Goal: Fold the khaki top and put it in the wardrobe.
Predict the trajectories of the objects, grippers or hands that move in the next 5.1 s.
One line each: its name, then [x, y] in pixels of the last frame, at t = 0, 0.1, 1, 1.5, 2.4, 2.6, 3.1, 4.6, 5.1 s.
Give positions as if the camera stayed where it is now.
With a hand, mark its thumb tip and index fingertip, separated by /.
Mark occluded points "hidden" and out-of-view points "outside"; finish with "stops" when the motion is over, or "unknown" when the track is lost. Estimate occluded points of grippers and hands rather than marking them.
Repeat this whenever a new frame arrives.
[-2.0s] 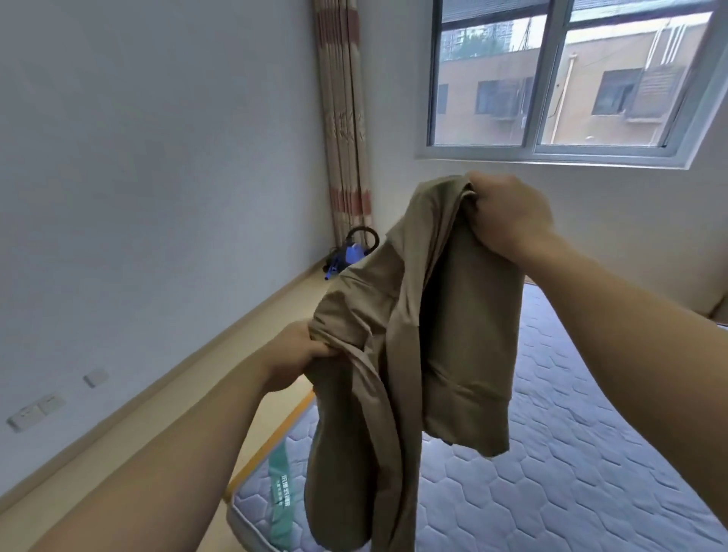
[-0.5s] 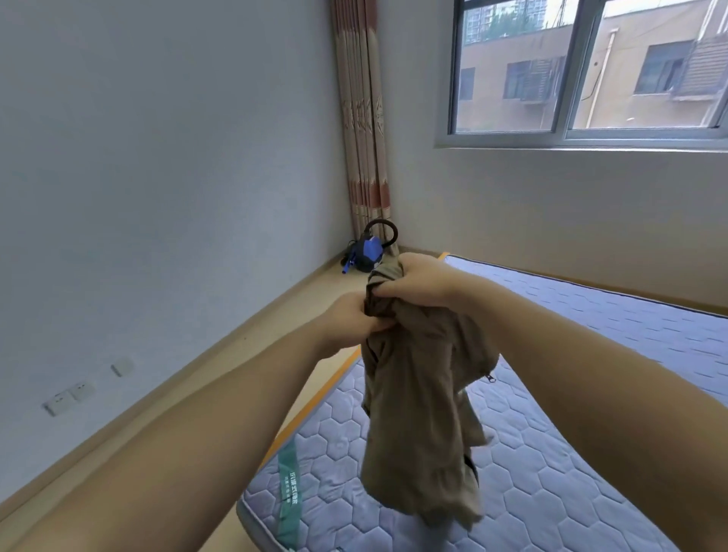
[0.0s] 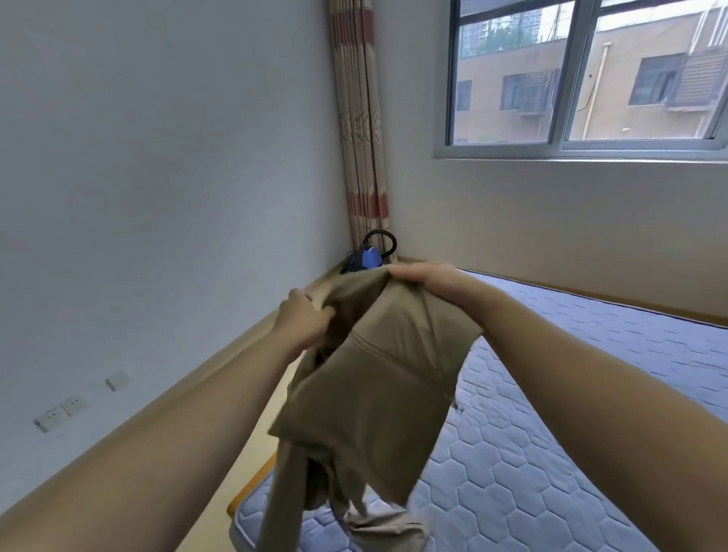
khaki hooded zip jacket: [370, 387] [372, 417] [368, 400] [354, 416] [454, 392] [465, 385] [445, 421] [425, 501] [431, 457]
left hand: [331, 307]/[318, 305] [347, 319]/[338, 314] [350, 301]/[363, 301] [355, 297]/[363, 302] [346, 357]/[353, 366] [345, 314]/[346, 329] [364, 274]/[356, 278] [278, 408]/[278, 415] [332, 338]/[336, 345]
right hand: [389, 271]/[388, 289] [388, 260]/[384, 275] [400, 282]/[402, 294] [407, 332]/[406, 329] [614, 210]/[599, 197] [672, 224]/[662, 215] [672, 333]/[664, 335] [641, 517]/[651, 520] [547, 357]/[539, 363]

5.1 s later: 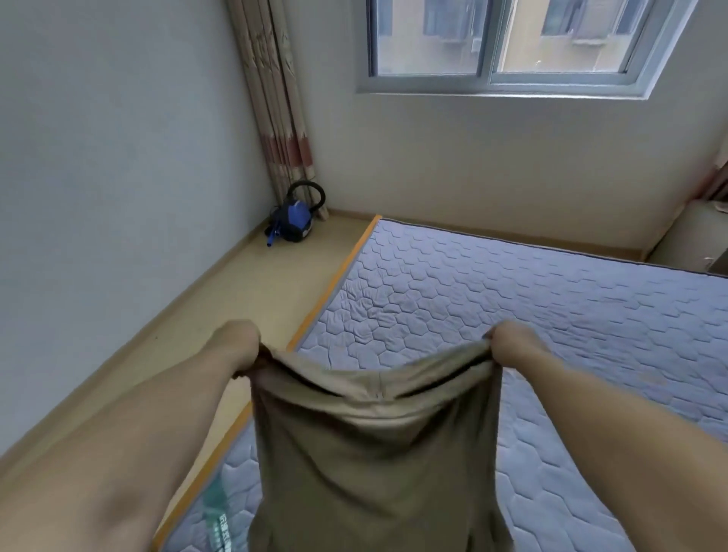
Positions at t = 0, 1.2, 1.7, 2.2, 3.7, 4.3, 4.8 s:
khaki hooded zip jacket: [378, 467] [346, 381] [340, 430] [331, 448] [335, 451] [335, 451] [324, 441]
left hand: [238, 358]/[246, 364] [215, 378]/[227, 381] [183, 484]/[189, 486] outside [163, 348]/[166, 354] [251, 344]/[256, 346] [277, 365]/[277, 368]
right hand: [500, 348]/[491, 353] [391, 451]/[393, 450] outside/[378, 551] outside [193, 392]/[192, 401] [234, 373]/[235, 372] [268, 377]/[263, 388]

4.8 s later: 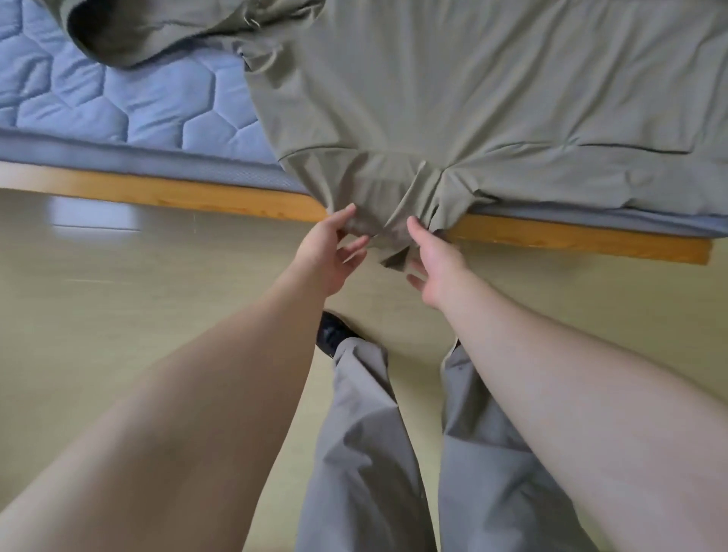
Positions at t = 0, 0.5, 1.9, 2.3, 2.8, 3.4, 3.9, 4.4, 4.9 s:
khaki hooded zip jacket: [466, 57] [483, 74] [473, 112] [432, 171] [412, 205] [418, 281] [427, 327] [435, 344] [450, 340]
left hand: [360, 208]/[359, 214] [362, 245]/[354, 287] [402, 307]/[399, 313] [443, 351]/[429, 345] [416, 356]/[416, 361] [440, 444]/[443, 436] [473, 461]/[466, 456] [488, 493]/[487, 478] [510, 536]/outside
right hand: [400, 213]/[409, 231] [447, 240]/[435, 245] [423, 323]/[429, 314] [446, 372]/[454, 357] [464, 416]/[464, 387] [519, 415]/[505, 433] [517, 458]/[526, 453] [503, 498]/[504, 493] [528, 513]/[547, 529]

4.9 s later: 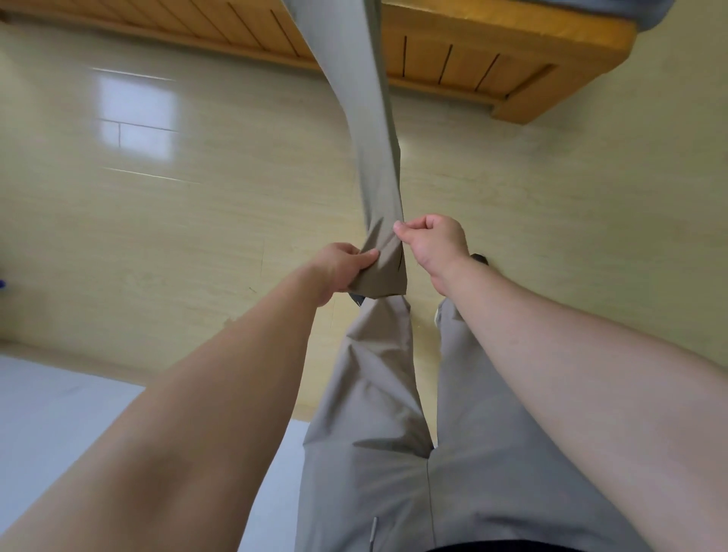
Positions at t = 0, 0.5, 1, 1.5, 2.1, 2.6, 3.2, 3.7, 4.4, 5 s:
khaki hooded zip jacket: [364, 102] outside outside outside hidden hidden hidden hidden outside outside
left hand: [380, 250]/[365, 263] [367, 270]/[357, 250] [390, 308]/[357, 243] [381, 261]/[377, 215] [357, 236]/[360, 213] [264, 186]/[311, 114] unknown
right hand: [395, 224]/[406, 232] [415, 212]/[422, 198] [423, 257]/[404, 247] [453, 235]/[416, 231] [434, 247]/[419, 216] [386, 125]/[428, 146] unknown

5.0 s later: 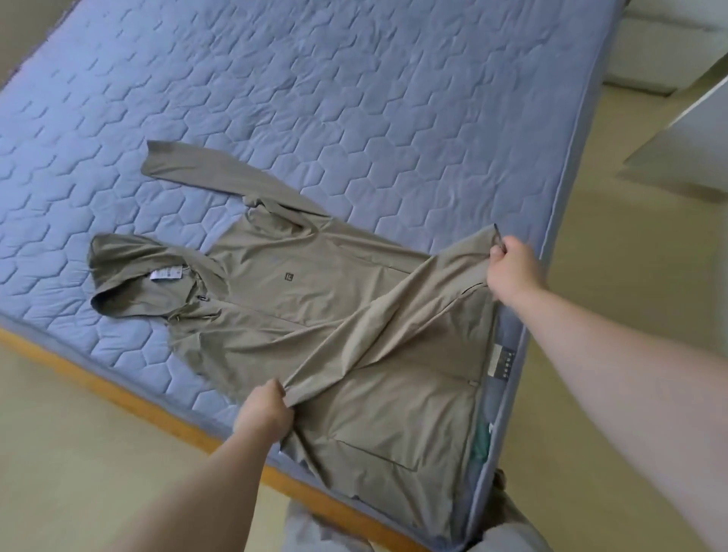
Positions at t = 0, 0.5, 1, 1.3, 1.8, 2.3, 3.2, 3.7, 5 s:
khaki hooded zip jacket: [330, 336] [337, 335] [338, 336] [337, 335] [337, 338] [336, 337] [335, 334] [328, 337] [309, 334]
left hand: [286, 403]/[281, 393] [276, 408]/[276, 395] [268, 439]/[257, 414] [301, 426]/[301, 408] [286, 413]/[289, 406] [227, 365]/[229, 358] [287, 435]/[275, 423] [195, 368]/[190, 357] [233, 386]/[233, 378]
right hand: [498, 247]/[497, 262] [489, 301]/[484, 295] [480, 291]/[482, 284] [470, 293]/[468, 293] [477, 301]/[488, 305] [473, 280]/[485, 281] [465, 302]/[476, 302] [332, 380]/[339, 385] [284, 363]/[289, 374]

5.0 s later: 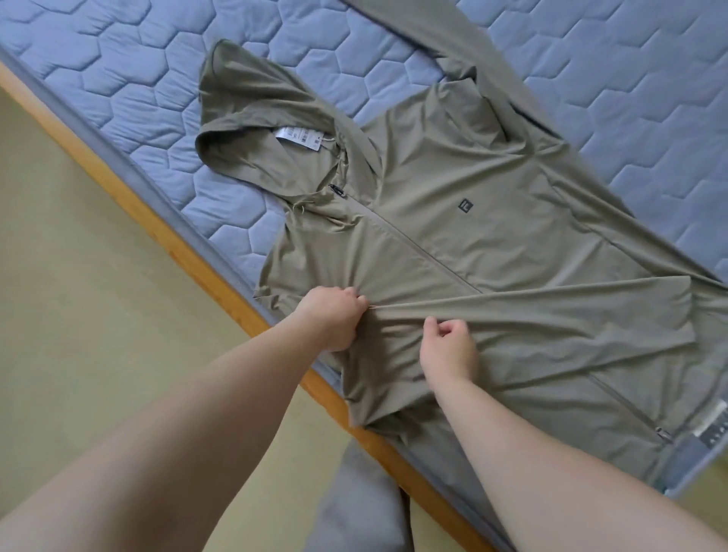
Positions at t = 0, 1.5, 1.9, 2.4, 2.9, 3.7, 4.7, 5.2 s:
khaki hooded zip jacket: [483, 296] [474, 286] [477, 299] [541, 309] [644, 364] [712, 478] outside outside
left hand: [357, 323]/[354, 311] [414, 231]/[410, 162] [406, 230]/[407, 161] [525, 360]/[525, 314] [655, 434]/[659, 440] [672, 474]/[685, 462] outside unknown
right hand: [433, 320]/[434, 336] [513, 194]/[518, 190] [499, 238]/[490, 237] [569, 343]/[560, 352] [613, 340]/[568, 366] outside unknown

